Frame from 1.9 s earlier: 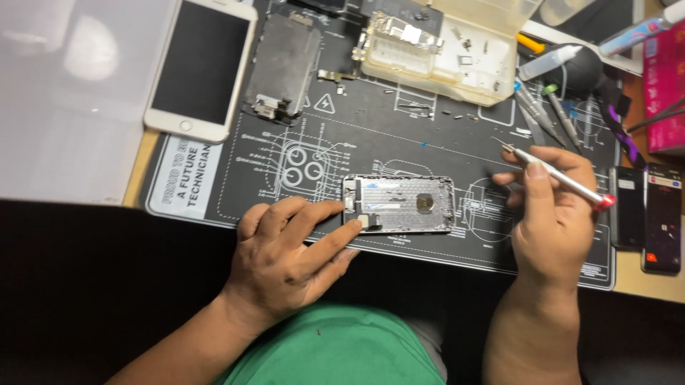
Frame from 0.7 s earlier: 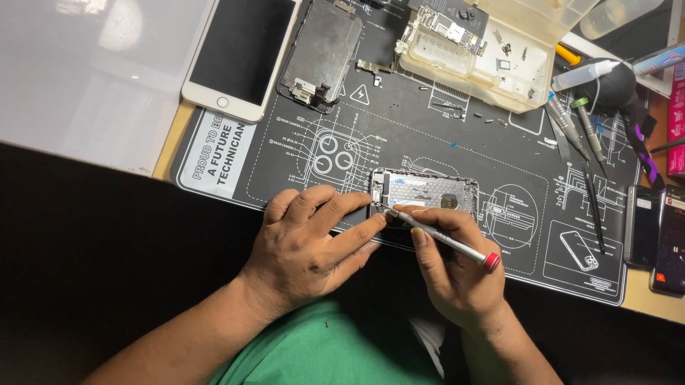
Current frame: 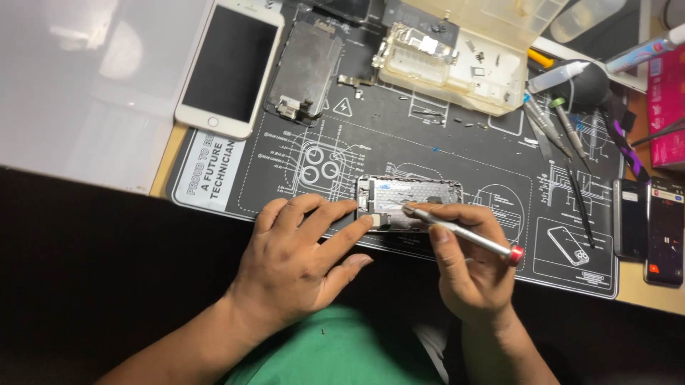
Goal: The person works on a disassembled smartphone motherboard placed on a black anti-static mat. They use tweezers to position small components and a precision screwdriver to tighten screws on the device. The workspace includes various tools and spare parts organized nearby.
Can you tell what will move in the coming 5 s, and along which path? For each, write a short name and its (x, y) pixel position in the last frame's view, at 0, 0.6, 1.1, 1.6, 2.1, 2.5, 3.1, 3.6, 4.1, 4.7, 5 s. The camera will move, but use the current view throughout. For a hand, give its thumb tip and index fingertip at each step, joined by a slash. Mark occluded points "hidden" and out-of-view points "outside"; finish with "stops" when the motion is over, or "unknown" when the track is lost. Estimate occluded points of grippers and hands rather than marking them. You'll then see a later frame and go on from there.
silver precision screwdriver with red cap: (462, 232) (604, 209) (599, 213) (597, 211) (597, 213) (591, 213) stops
left hand: (371, 254)/(368, 222) (413, 119)/(418, 123) (488, 120)/(476, 134) (491, 119)/(490, 123) (368, 200)/(362, 207) (358, 203)/(357, 211) (361, 191)/(361, 189) (368, 197)/(381, 162) (373, 205)/(363, 206) (373, 202)/(356, 198) (370, 203)/(370, 203)
right hand: (440, 231)/(437, 215) (589, 199)/(586, 193) (584, 201)/(579, 194) (579, 200)/(575, 193) (578, 202)/(577, 196) (574, 201)/(574, 198) (574, 202)/(575, 197) (577, 204)/(577, 200) (576, 203)/(576, 199) stops

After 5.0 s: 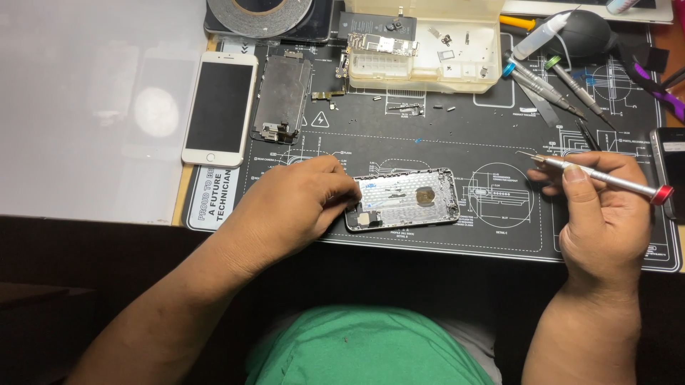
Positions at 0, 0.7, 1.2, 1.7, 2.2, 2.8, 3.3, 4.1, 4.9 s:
silver precision screwdriver with red cap: (599, 174) (597, 175) (572, 182) (399, 196) (399, 198) (400, 202) (397, 198) (333, 187) (324, 189)
left hand: (351, 202)/(353, 202) (347, 220)/(354, 205) (345, 222)/(354, 208) (340, 222)/(345, 209) (338, 223)/(343, 208) (337, 222)/(342, 207) (335, 223)/(341, 208) (335, 224)/(338, 209) (335, 219)/(334, 211)
right hand: (572, 166)/(574, 163) (570, 166)/(572, 162) (544, 177)/(545, 167) (376, 201)/(372, 198) (376, 204)/(374, 199) (379, 208)/(374, 198) (372, 206)/(370, 198) (343, 201)/(336, 158) (335, 196)/(317, 152)

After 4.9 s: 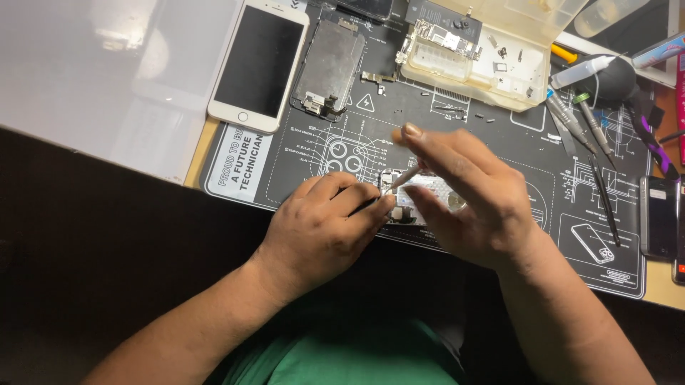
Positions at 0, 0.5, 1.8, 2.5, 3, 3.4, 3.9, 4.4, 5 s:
silver precision screwdriver with red cap: (406, 176) (407, 175) (611, 185) (609, 185) (607, 177) (615, 179) (615, 182) (612, 184) (608, 154)
right hand: (412, 186)/(411, 136) (407, 176)/(410, 138) (590, 176)/(596, 171) (600, 178)/(598, 174) (599, 172)/(592, 161) (606, 174)/(599, 165) (597, 176)/(599, 168) (596, 178)/(595, 171) (596, 146)/(586, 147)

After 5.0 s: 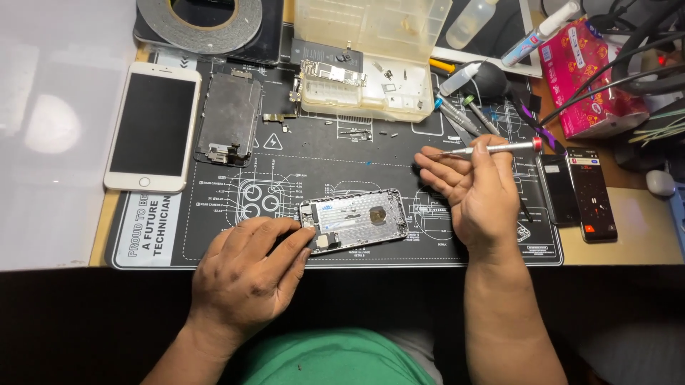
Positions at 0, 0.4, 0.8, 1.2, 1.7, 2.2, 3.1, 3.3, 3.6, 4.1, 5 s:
silver precision screwdriver with red cap: (491, 149) (445, 158) (444, 158) (439, 160) (449, 167) (370, 250) (367, 247) (367, 247) (366, 247) (356, 234) (311, 225)
left hand: (305, 244)/(311, 231) (304, 246)/(310, 231) (304, 246)/(309, 233) (304, 245)/(310, 232) (303, 246)/(311, 231) (299, 247)/(297, 225) (298, 248)/(295, 224) (298, 247)/(294, 225) (297, 247)/(295, 225) (298, 247)/(294, 225) (293, 253)/(290, 227)
right hand: (481, 144)/(473, 147) (433, 160)/(431, 152) (434, 161)/(431, 153) (429, 163)/(426, 156) (435, 169)/(431, 161) (367, 255)/(353, 245) (357, 251)/(346, 243) (357, 252)/(348, 243) (357, 250)/(345, 241) (342, 243)/(334, 226) (321, 223)/(316, 197)

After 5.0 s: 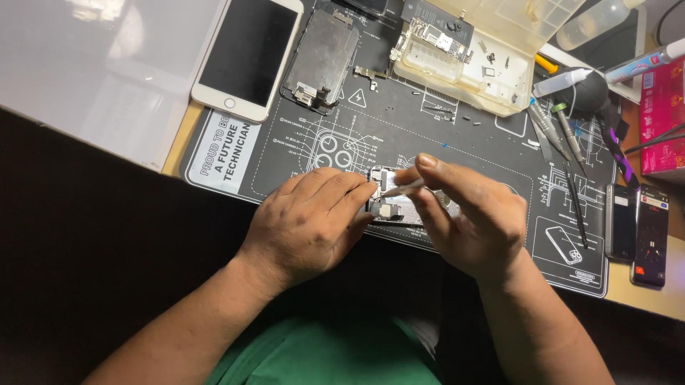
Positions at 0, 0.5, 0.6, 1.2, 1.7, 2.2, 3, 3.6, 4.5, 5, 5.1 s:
silver precision screwdriver with red cap: (405, 188) (406, 185) (411, 180) (413, 180) (594, 183) (564, 167) (579, 174) (579, 170) (492, 207) (449, 210) (449, 209)
left hand: (375, 212)/(371, 186) (370, 210)/(371, 186) (367, 210)/(371, 187) (371, 209)/(374, 185) (372, 210)/(384, 199) (371, 210)/(378, 204) stops
right hand: (414, 190)/(423, 161) (416, 182)/(426, 152) (398, 197)/(428, 147) (419, 174)/(441, 144) (557, 168)/(561, 166) (547, 160)/(542, 151) (567, 168)/(561, 158) (567, 164)/(561, 156) (471, 206)/(460, 194) (434, 210)/(427, 198) (434, 211)/(426, 198)

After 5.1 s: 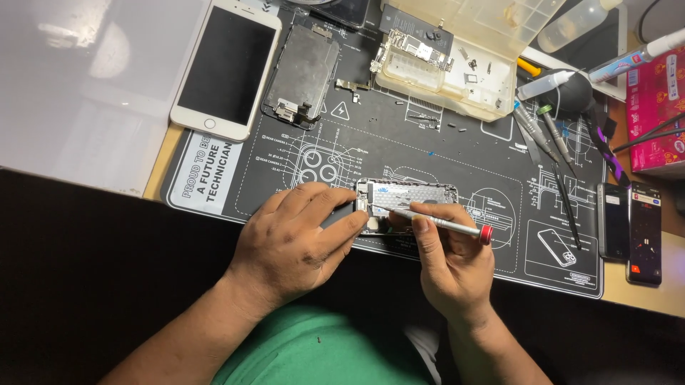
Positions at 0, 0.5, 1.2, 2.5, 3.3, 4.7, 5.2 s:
silver precision screwdriver with red cap: (435, 220) (432, 224) (439, 227) (435, 221) (406, 201) (396, 194) (393, 195)
right hand: (420, 223)/(412, 210) (417, 224)/(410, 211) (423, 225)/(415, 213) (415, 219)/(408, 212) (389, 214)/(442, 153) (400, 198)/(409, 161) (401, 191)/(404, 164)

